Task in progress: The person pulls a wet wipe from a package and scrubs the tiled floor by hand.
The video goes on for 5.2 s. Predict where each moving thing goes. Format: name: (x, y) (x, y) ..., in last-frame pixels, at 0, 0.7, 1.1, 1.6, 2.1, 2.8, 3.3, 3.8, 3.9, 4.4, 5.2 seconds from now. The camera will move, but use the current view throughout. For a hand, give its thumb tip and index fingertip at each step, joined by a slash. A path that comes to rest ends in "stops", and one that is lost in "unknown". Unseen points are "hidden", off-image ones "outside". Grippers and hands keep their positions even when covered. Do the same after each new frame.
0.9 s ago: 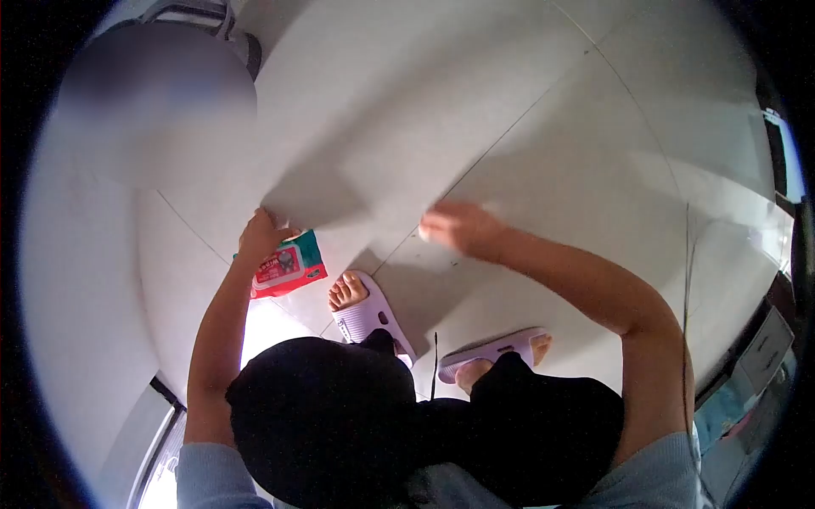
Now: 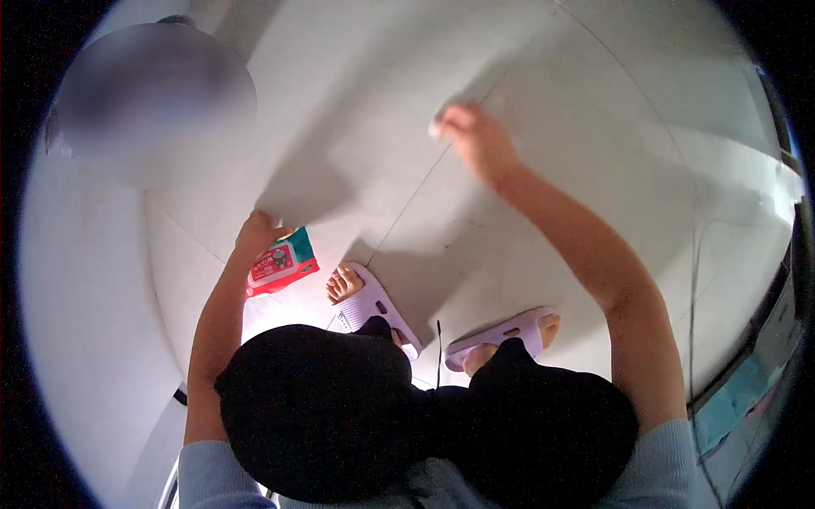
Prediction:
red and green wet wipe package: (279, 263) (274, 263) (272, 262) (273, 261) (268, 260) (319, 220) (368, 193) (366, 188) (360, 187) (360, 189) (385, 161)
crumpled white wet wipe: (437, 129) (461, 240) (536, 94) (515, 70) (556, 119) (675, 266) (670, 232) (636, 190) (681, 154) (474, 252) (548, 322)
left hand: (291, 230)/(274, 215) (285, 231)/(273, 214) (283, 233)/(264, 213) (289, 229)/(269, 212) (283, 231)/(266, 222) (338, 176)/(315, 162) (395, 165)/(385, 128) (395, 160)/(383, 118) (388, 160)/(377, 120) (393, 160)/(385, 121) (413, 157)/(407, 130)
right hand: (447, 134)/(444, 133) (464, 260)/(466, 243) (534, 110)/(533, 104) (526, 78)/(525, 76) (557, 133)/(552, 126) (676, 270)/(678, 265) (676, 242)/(669, 234) (627, 202)/(629, 195) (679, 167)/(685, 157) (479, 268)/(476, 254) (551, 338)/(556, 322)

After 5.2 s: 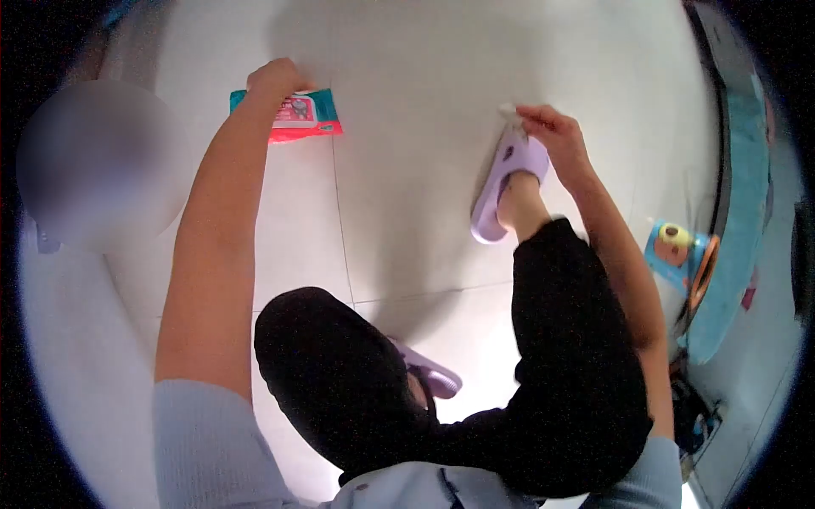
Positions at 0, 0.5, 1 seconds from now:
red and green wet wipe package: (293, 113) (263, 238) (260, 322)
crumpled white wet wipe: (511, 115) (480, 304) (555, 218)
left hand: (311, 92)/(295, 82) (272, 188)/(246, 159) (258, 278)/(224, 254)
right hand: (527, 125)/(517, 110) (491, 307)/(483, 303) (557, 224)/(558, 216)

